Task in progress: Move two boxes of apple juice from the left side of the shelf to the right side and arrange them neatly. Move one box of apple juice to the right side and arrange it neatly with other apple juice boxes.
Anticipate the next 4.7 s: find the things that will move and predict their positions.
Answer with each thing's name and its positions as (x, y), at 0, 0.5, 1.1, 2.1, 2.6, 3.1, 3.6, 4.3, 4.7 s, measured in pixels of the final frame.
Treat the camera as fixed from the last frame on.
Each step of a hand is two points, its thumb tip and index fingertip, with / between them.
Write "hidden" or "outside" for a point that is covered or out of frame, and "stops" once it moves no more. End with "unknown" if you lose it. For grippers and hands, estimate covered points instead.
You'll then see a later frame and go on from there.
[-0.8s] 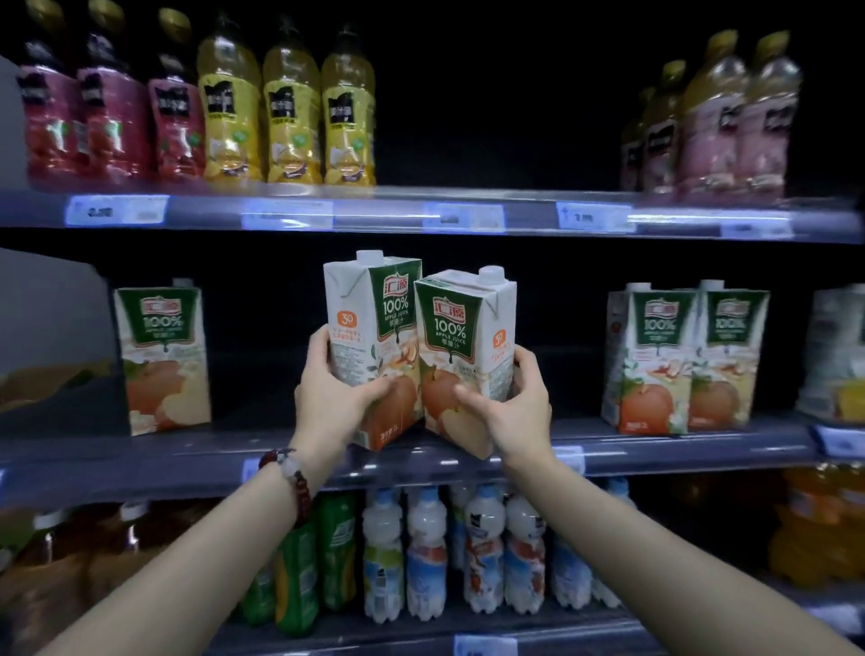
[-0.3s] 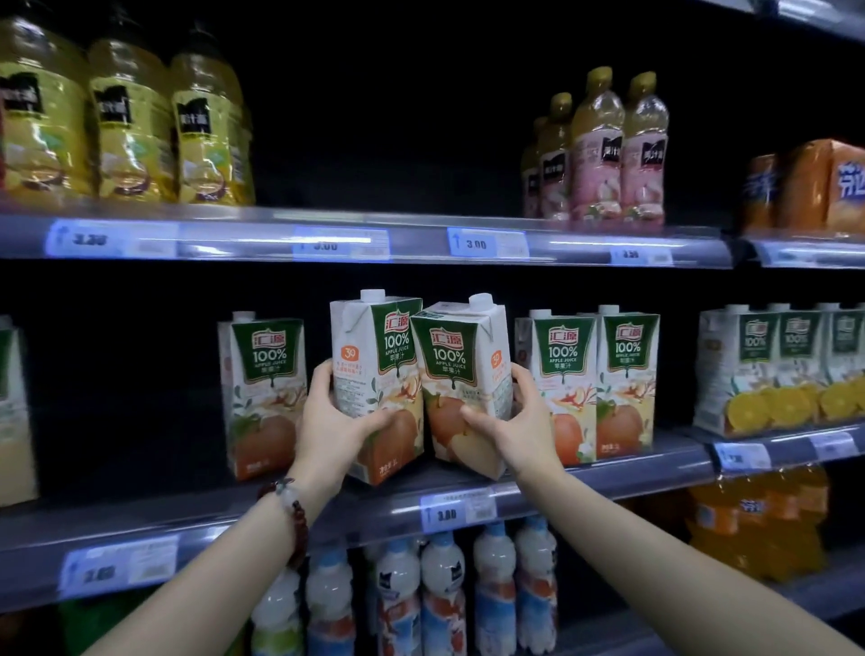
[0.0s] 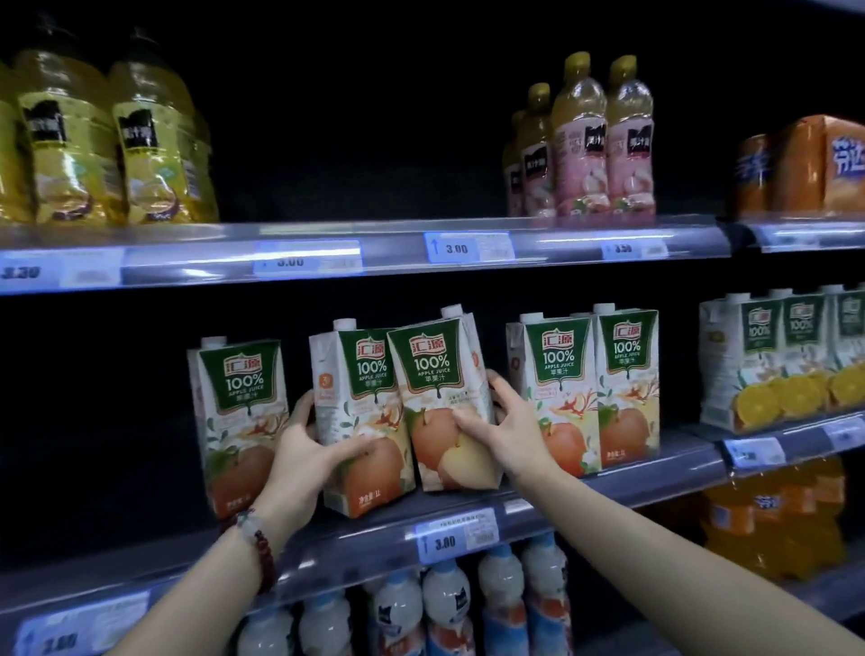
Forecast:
green and white apple juice carton: (362, 417) (360, 419) (379, 422) stops
green and white apple juice carton: (445, 402) (456, 405) (463, 407) stops
green and white apple juice carton: outside outside outside outside outside outside outside outside (54, 464)
green and white apple juice carton: (241, 426) (241, 426) (241, 426) (241, 426) (241, 426) (241, 426) (241, 426) (234, 423) (258, 422)
left hand: (377, 445)/(331, 386) (360, 449)/(341, 391) (370, 451)/(348, 390) (350, 460)/(340, 433) (260, 505)/(268, 496) (86, 559)/(98, 557) outside outside (43, 507)/(38, 486)
right hand: (450, 414)/(477, 371) (466, 420)/(479, 386) (480, 406)/(479, 390) (491, 414)/(509, 439) (336, 488)/(336, 495) (218, 521)/(212, 535) (64, 507)/(47, 528) (228, 465)/(235, 467) (242, 448)/(279, 441)

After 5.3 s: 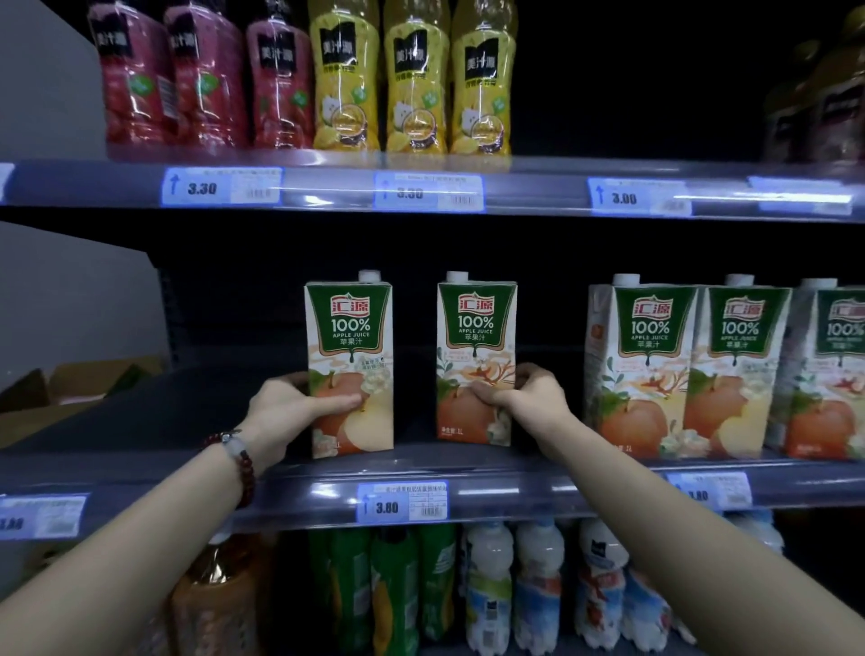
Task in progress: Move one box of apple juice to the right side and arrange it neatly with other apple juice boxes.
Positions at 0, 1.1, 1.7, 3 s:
green and white apple juice carton: (350, 368) (447, 371) (460, 374) (477, 372)
green and white apple juice carton: (476, 363) (537, 373) (544, 375) (561, 375)
left hand: (361, 406)/(343, 387) (455, 405)/(431, 388) (470, 408)/(445, 387) (483, 407)/(450, 386)
right hand: (468, 389)/(495, 380) (542, 392)/(544, 391) (548, 390)/(582, 411) (582, 433)/(597, 440)

